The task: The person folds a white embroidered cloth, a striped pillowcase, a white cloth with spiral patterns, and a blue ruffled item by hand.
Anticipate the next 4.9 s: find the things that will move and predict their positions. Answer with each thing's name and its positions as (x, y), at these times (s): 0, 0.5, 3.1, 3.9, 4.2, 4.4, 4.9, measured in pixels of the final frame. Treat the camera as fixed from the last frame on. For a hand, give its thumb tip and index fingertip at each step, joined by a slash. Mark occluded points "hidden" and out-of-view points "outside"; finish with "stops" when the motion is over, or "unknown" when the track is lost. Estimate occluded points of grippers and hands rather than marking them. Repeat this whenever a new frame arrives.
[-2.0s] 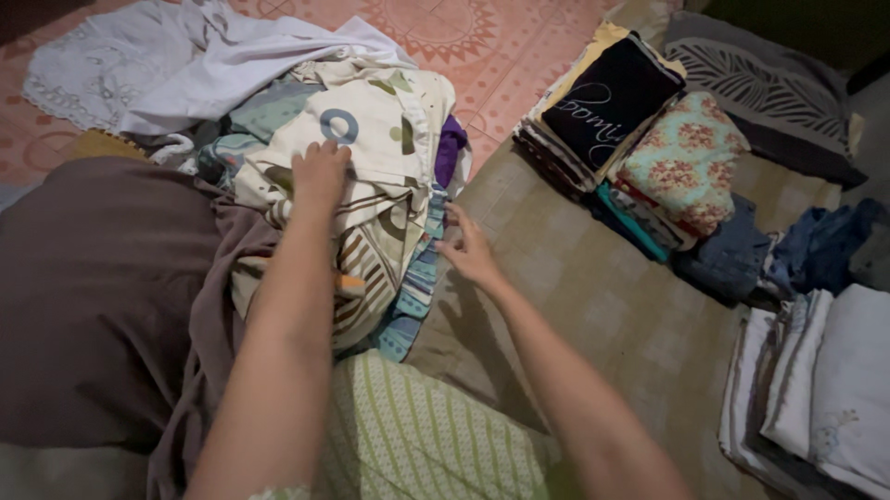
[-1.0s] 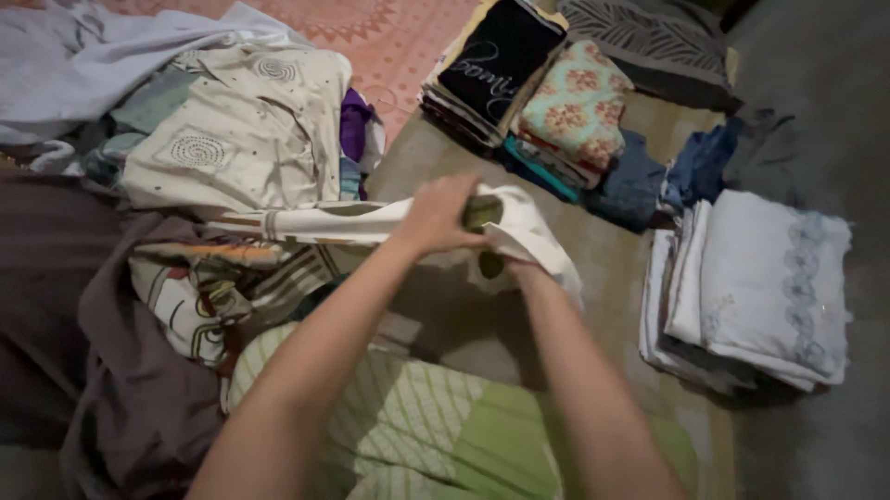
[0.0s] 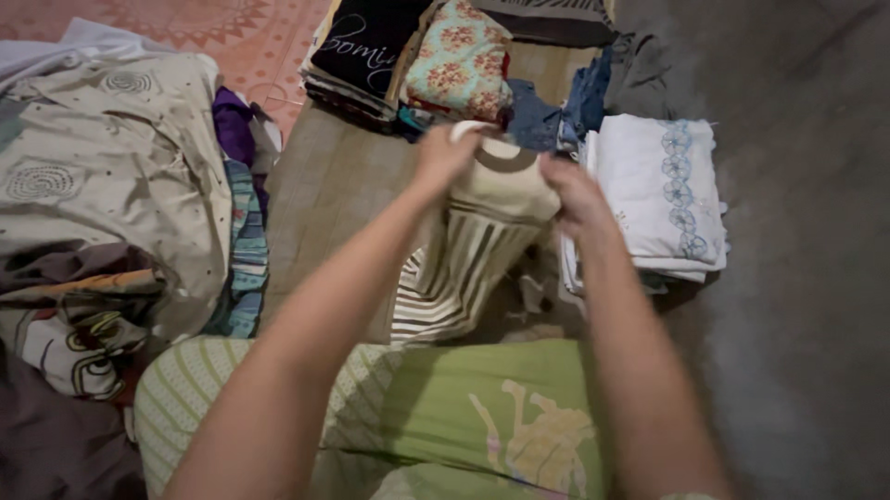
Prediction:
striped pillowcase with circles: (476, 229) (473, 113) outside (427, 213) (432, 218) (433, 222) (426, 236)
left hand: (473, 133)/(468, 134) outside/(349, 18) outside (497, 297)/(499, 284) (334, 241)/(308, 224) (322, 239)/(306, 224) (313, 254)/(304, 246)
right hand: (541, 151)/(526, 154) (651, 20)/(650, 16) outside (546, 203)/(543, 183) (512, 270)/(528, 255) (522, 272)/(533, 273) (527, 272)/(539, 252)

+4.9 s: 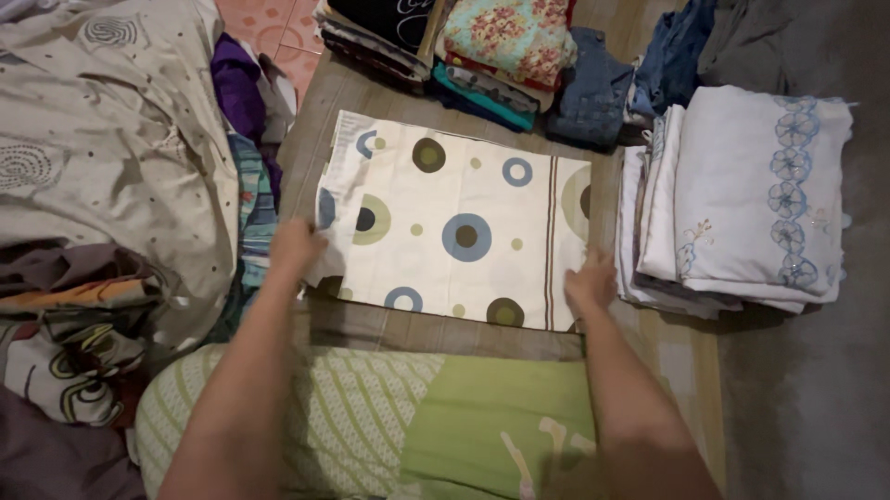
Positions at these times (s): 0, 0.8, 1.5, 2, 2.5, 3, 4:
left hand: (325, 241)/(314, 231) (349, 239)/(330, 219) (353, 179)/(371, 198) (364, 166)/(358, 159) (354, 166)/(344, 162) (343, 161)/(333, 155) (326, 237)/(310, 240)
right hand: (572, 273)/(588, 249) (535, 265)/(554, 251) (559, 221)/(573, 201) (567, 188)/(572, 171) (581, 181)/(588, 181) (581, 183)/(594, 178) (566, 328)/(571, 309)

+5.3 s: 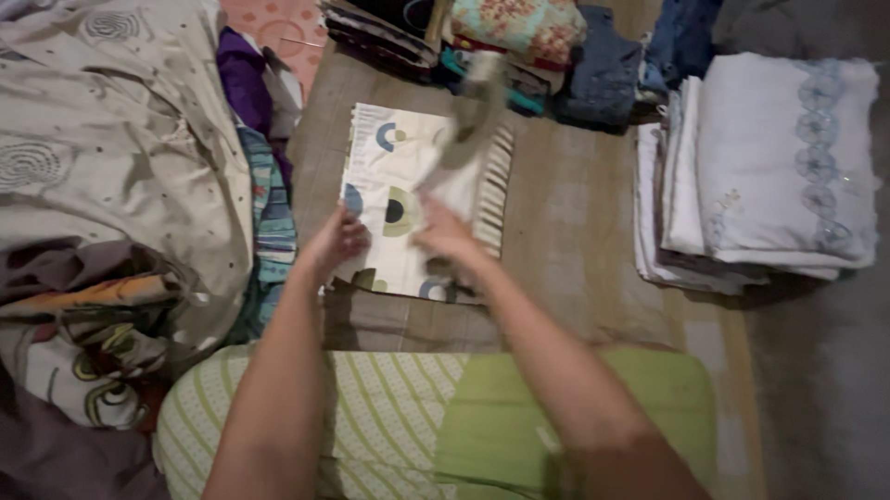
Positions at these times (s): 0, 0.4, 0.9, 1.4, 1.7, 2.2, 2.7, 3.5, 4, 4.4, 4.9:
striped pillowcase with circles: (431, 194) (421, 202) (413, 192) (413, 193) (413, 193) (413, 193) (410, 201) (444, 148) (446, 221) (446, 228) (447, 235)
left hand: (343, 205)/(358, 220) (373, 231)/(362, 218) (370, 181)/(354, 161) (373, 175)/(365, 143) (409, 173)/(394, 141) (390, 215)/(370, 182) (352, 203)/(330, 190) (381, 168)/(360, 172) (384, 217)/(367, 215) (438, 230)/(425, 198) (383, 236)/(354, 242)
right hand: (418, 241)/(425, 194) (448, 235)/(465, 202) (468, 211)/(493, 193) (446, 193)/(460, 165) (427, 178)/(436, 151) (412, 231)/(435, 200) (461, 230)/(481, 217) (519, 181)/(520, 187) (508, 245)/(514, 251) (455, 232)/(467, 203) (500, 238)/(495, 234)

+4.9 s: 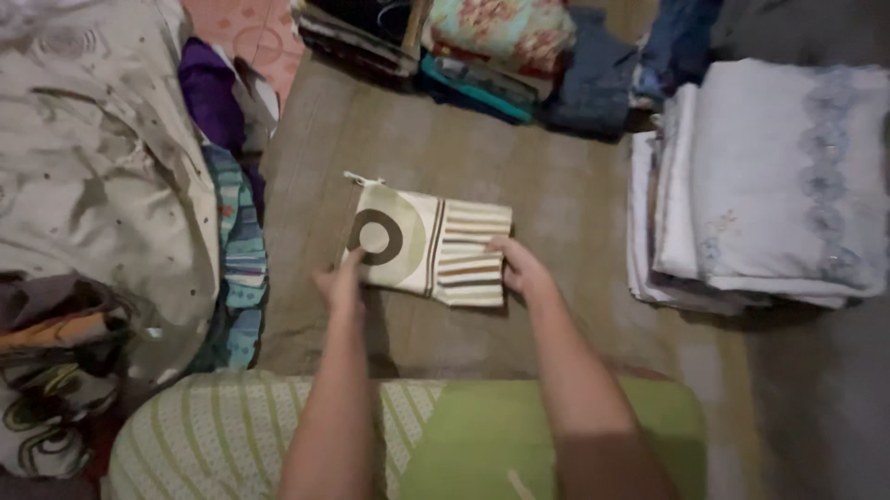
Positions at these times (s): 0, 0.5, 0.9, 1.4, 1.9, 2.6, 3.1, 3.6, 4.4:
striped pillowcase with circles: (431, 246) (629, 126) (799, 133) (818, 158) (793, 174) stops
white cloth with spiral patterns: (95, 153) (95, 153) (95, 153) (95, 153) (95, 153) (95, 153) (102, 170) (281, 130) (439, 226)
left hand: (362, 250)/(334, 255) (564, 105)/(549, 78) (716, 180)/(711, 120) (726, 195)/(738, 125) (680, 207)/(683, 164) (181, 229)/(149, 221) (155, 228)/(121, 223) (274, 254)/(224, 199) (443, 185)/(471, 182)
right hand: (487, 248)/(482, 243) (677, 202)/(715, 149) (806, 214)/(872, 203) (847, 237)/outside (761, 201)/(818, 171) (301, 238)/(299, 220) (238, 266)/(234, 260) (438, 75)/(414, 64) (600, 214)/(564, 217)

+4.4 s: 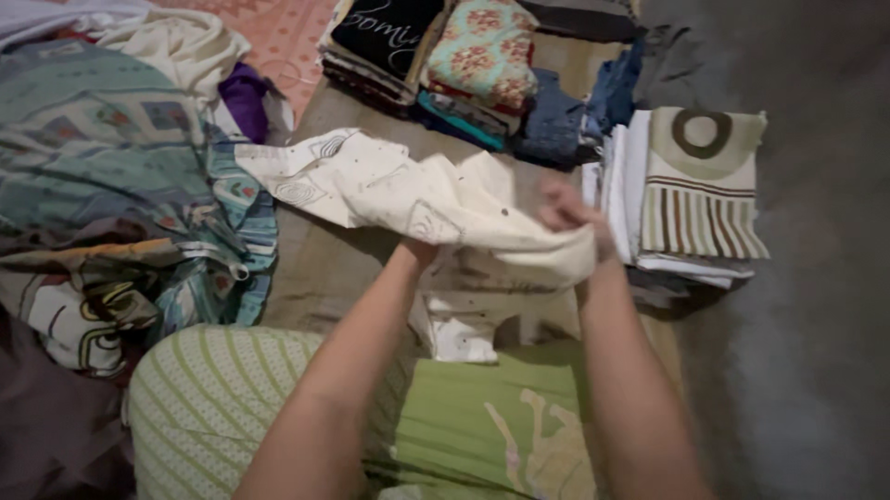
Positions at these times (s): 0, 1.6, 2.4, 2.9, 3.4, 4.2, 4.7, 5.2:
white cloth with spiral patterns: (438, 215) (495, 140) (415, 120) (394, 153) (438, 227) (435, 231) (447, 235) (449, 235)
left hand: (444, 183)/(464, 187) outside outside (519, 81)/(531, 23) (327, 221)/(315, 216) (320, 284)/(320, 275) (324, 274)/(318, 272) (341, 264)/(328, 261)
right hand: (559, 189)/(535, 190) (771, 47)/outside (648, 58)/(646, 54) (546, 220)/(534, 217) (539, 283)/(545, 291) (487, 268)/(490, 248) (356, 279)/(355, 283) (379, 259)/(389, 237)

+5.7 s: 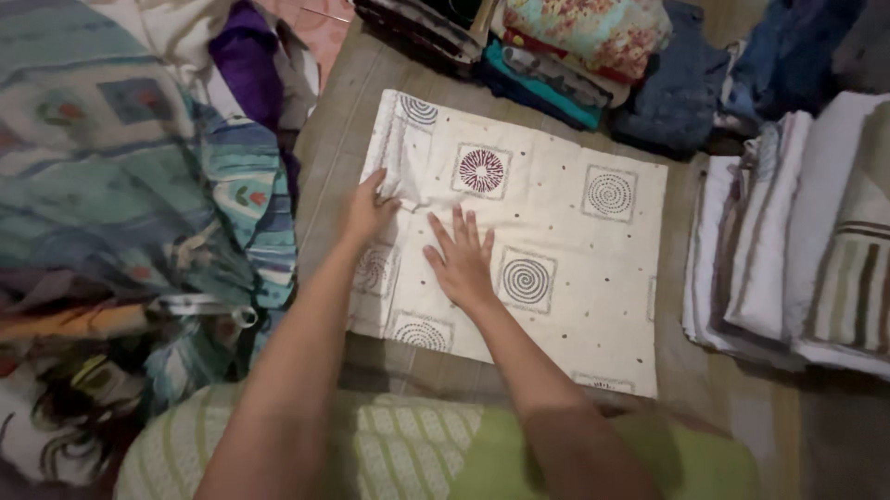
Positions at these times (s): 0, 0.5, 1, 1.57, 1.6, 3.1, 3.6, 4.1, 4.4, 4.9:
white cloth with spiral patterns: (508, 243) (503, 257) (500, 258) (497, 254) (497, 254) (453, 220) (447, 229) (450, 234) (446, 236) (442, 232)
left hand: (397, 200)/(382, 178) (388, 176)/(377, 156) (386, 176)/(370, 177) (399, 198)/(385, 169) (405, 194)/(396, 163) (353, 219)/(378, 219) (398, 227)/(389, 199) (392, 185)/(400, 186) (395, 189)/(401, 182) (368, 203)/(359, 205)
right hand: (425, 248)/(432, 214) (441, 231)/(448, 199) (443, 228)/(457, 193) (566, 230)/(596, 206) (572, 227)/(604, 205) (470, 244)/(480, 210) (471, 257)/(484, 225) (524, 217)/(534, 212) (519, 200)/(528, 203) (511, 232)/(528, 214)

